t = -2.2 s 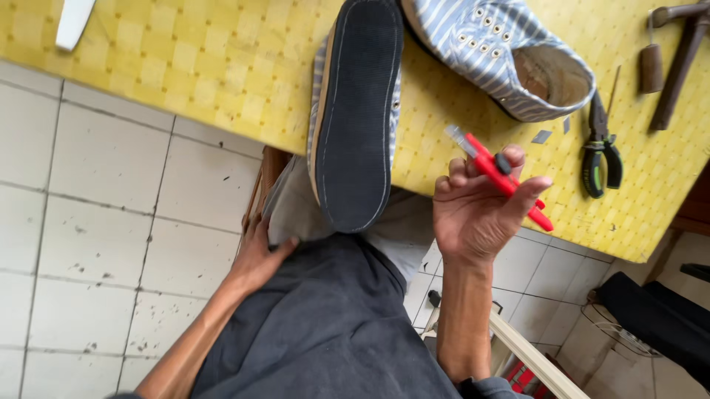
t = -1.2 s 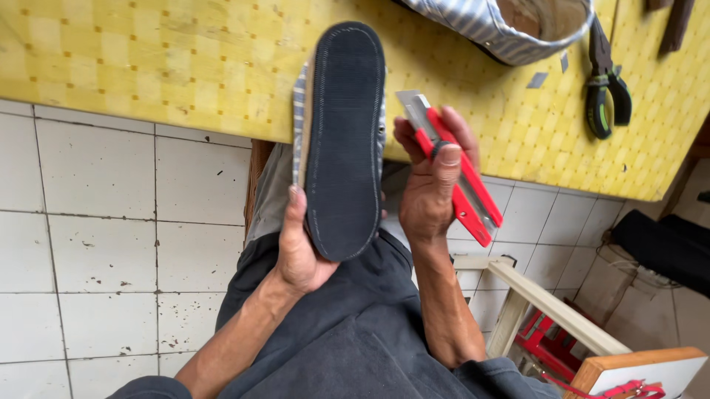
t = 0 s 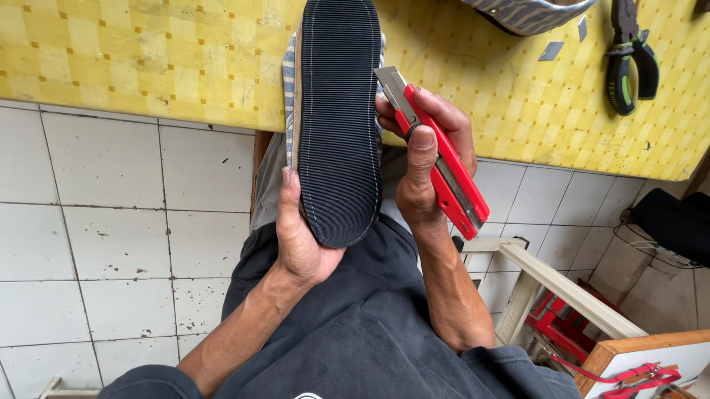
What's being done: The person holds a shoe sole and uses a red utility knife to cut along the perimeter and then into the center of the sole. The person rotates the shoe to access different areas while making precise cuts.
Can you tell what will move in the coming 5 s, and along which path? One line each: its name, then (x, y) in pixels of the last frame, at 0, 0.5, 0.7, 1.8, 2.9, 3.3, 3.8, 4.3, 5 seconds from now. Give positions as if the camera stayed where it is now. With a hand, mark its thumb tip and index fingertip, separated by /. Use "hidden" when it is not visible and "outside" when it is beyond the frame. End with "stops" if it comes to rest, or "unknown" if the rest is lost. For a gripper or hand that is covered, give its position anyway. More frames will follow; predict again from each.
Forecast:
striped shoe with black sole: (337, 115) (336, 118) (337, 118) (339, 121) (340, 124) (339, 125) (339, 129) (340, 133) (347, 133)
red utility knife: (435, 155) (432, 155) (431, 157) (429, 168) (429, 189) (430, 199) (433, 211) (437, 223) (443, 240)
left hand: (289, 173)/(330, 155) (286, 177)/(327, 153) (288, 178)/(325, 156) (290, 181)/(327, 159) (290, 184)/(328, 158) (288, 182)/(331, 158) (289, 183)/(332, 159) (293, 183)/(335, 159) (299, 182)/(351, 166)
right hand: (428, 139)/(423, 100) (423, 140)/(416, 107) (422, 140)/(416, 107) (420, 155)/(415, 121) (420, 181)/(414, 146) (421, 191)/(416, 158) (428, 207)/(419, 173) (432, 222)/(425, 189) (436, 240)/(429, 209)

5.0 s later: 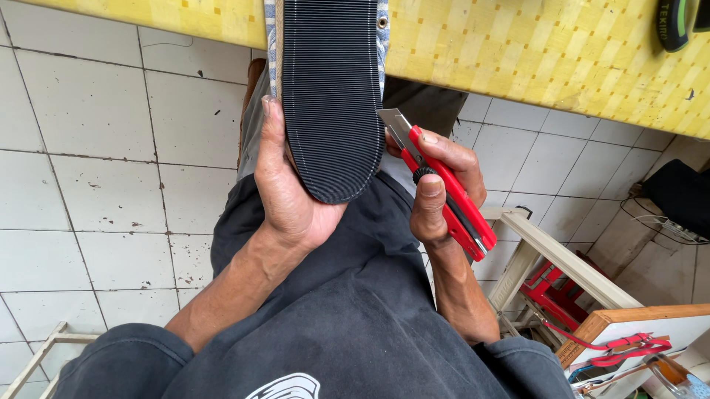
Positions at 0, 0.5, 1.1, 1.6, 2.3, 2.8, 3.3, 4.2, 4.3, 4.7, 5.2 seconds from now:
striped shoe with black sole: (330, 47) (331, 49) (340, 51) (346, 45) (201, 33) (212, 25) (218, 20) (220, 23) stops
red utility knife: (440, 186) (441, 199) (444, 214) (447, 214) (479, 92) (472, 99) (471, 107) (470, 127) (470, 129) (468, 135) (463, 148)
left hand: (270, 108)/(335, 92) (271, 109)/(339, 98) (281, 115)/(353, 107) (284, 110)/(340, 84) (270, 119)/(268, 87) (298, 73)/(297, 59) (292, 64)/(289, 53) (280, 63)/(289, 53) stops
right hand: (432, 184)/(427, 150) (435, 201)/(429, 167) (439, 217)/(434, 184) (442, 216)/(436, 182) (417, 86)/(408, 49) (421, 96)/(416, 64) (420, 109)/(420, 73) (431, 128)/(429, 92) (431, 129)/(430, 94) (435, 136)/(433, 102) (434, 148)/(434, 115)

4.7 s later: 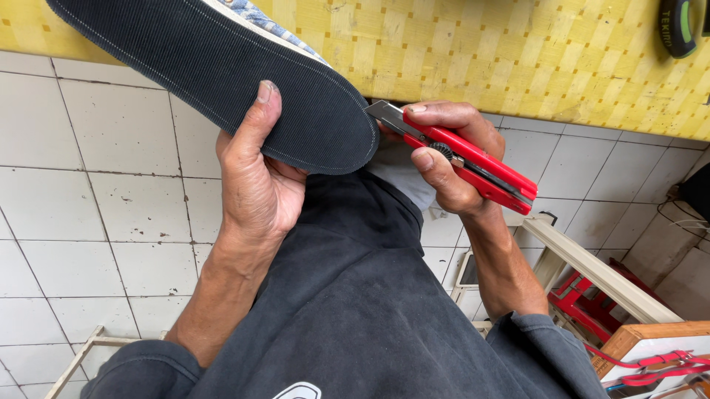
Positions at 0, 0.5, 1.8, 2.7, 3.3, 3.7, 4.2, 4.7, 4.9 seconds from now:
striped shoe with black sole: (214, 63) (215, 62) (212, 66) (203, 102) (224, 129) (221, 121) stops
red utility knife: (455, 155) (450, 168) (445, 189) (458, 154) (457, 124) (448, 113) (442, 122) (439, 131) (434, 135)
left hand: (269, 96)/(281, 83) (271, 94)/(281, 81) (270, 96)/(288, 76) (267, 188)/(221, 80) (270, 187)/(241, 116) (267, 182)/(242, 119) stops
right hand: (421, 157)/(420, 123) (420, 169)/(421, 135) (417, 183)/(424, 148) (414, 145)/(414, 110) (393, 121)/(390, 88) (383, 119)/(380, 82) (388, 129)/(388, 93) (394, 135)/(395, 99) (394, 138)/(395, 103)

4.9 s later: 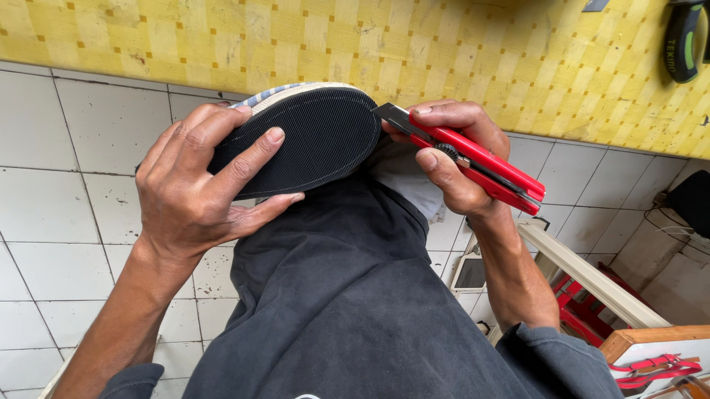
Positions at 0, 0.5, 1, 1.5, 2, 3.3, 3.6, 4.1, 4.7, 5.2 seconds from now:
striped shoe with black sole: (263, 142) (265, 143) (270, 144) (282, 147) (290, 150) (301, 180) (300, 167) (301, 164) (304, 166) (307, 168)
red utility knife: (464, 157) (458, 166) (451, 177) (448, 185) (443, 195) (442, 140) (442, 124) (436, 133) (435, 148) (433, 160)
left hand: (303, 197)/(279, 138) (304, 199)/(281, 139) (309, 195)/(283, 142) (318, 193)/(286, 147) (325, 194)/(291, 149) (288, 191)/(290, 166) (285, 175)/(284, 149) (284, 172)/(282, 151) (289, 174)/(286, 151) (293, 176)/(288, 153)
right hand: (425, 160)/(424, 125) (422, 167)/(426, 134) (420, 174)/(426, 139) (419, 181)/(427, 148) (417, 189)/(426, 157) (390, 136)/(386, 97) (384, 123)/(385, 83) (386, 131)/(388, 96) (393, 144)/(398, 108) (394, 153)/(398, 116)

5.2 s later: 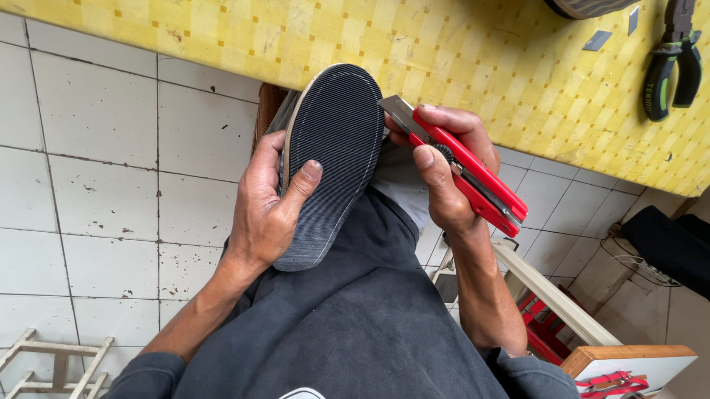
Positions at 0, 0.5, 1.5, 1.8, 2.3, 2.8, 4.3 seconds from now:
striped shoe with black sole: (328, 164) (332, 164) (338, 165) (340, 166) (344, 166) (348, 170) (361, 174)
red utility knife: (457, 165) (452, 176) (448, 198) (448, 203) (447, 214) (447, 224) (445, 251)
left hand: (316, 170)/(308, 148) (316, 171)/(308, 144) (325, 175)/(314, 151) (326, 175)/(318, 152) (331, 176)/(322, 155) (337, 176)/(327, 156) (351, 181)/(338, 167)
right hand: (423, 155)/(425, 122) (421, 166)/(426, 134) (422, 188)/(427, 155) (418, 194)/(428, 155) (418, 207)/(428, 170) (417, 219)/(428, 179) (419, 244)/(430, 209)

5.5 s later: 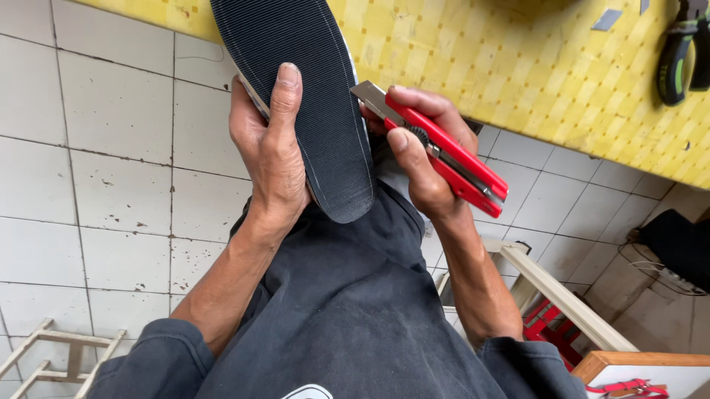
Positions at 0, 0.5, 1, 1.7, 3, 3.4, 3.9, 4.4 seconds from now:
striped shoe with black sole: (302, 83) (302, 71) (302, 72) (306, 75) (312, 78) (315, 79) (319, 79) (320, 81)
red utility knife: (434, 149) (430, 147) (432, 156) (435, 171) (442, 199) (445, 205) (444, 215) (442, 227)
right hand: (397, 136)/(397, 100) (394, 138)/(401, 104) (395, 145)/(402, 112) (402, 164)/(410, 131) (411, 195)/(416, 163) (415, 203)/(418, 170) (415, 213)/(419, 181) (416, 224)/(420, 192)

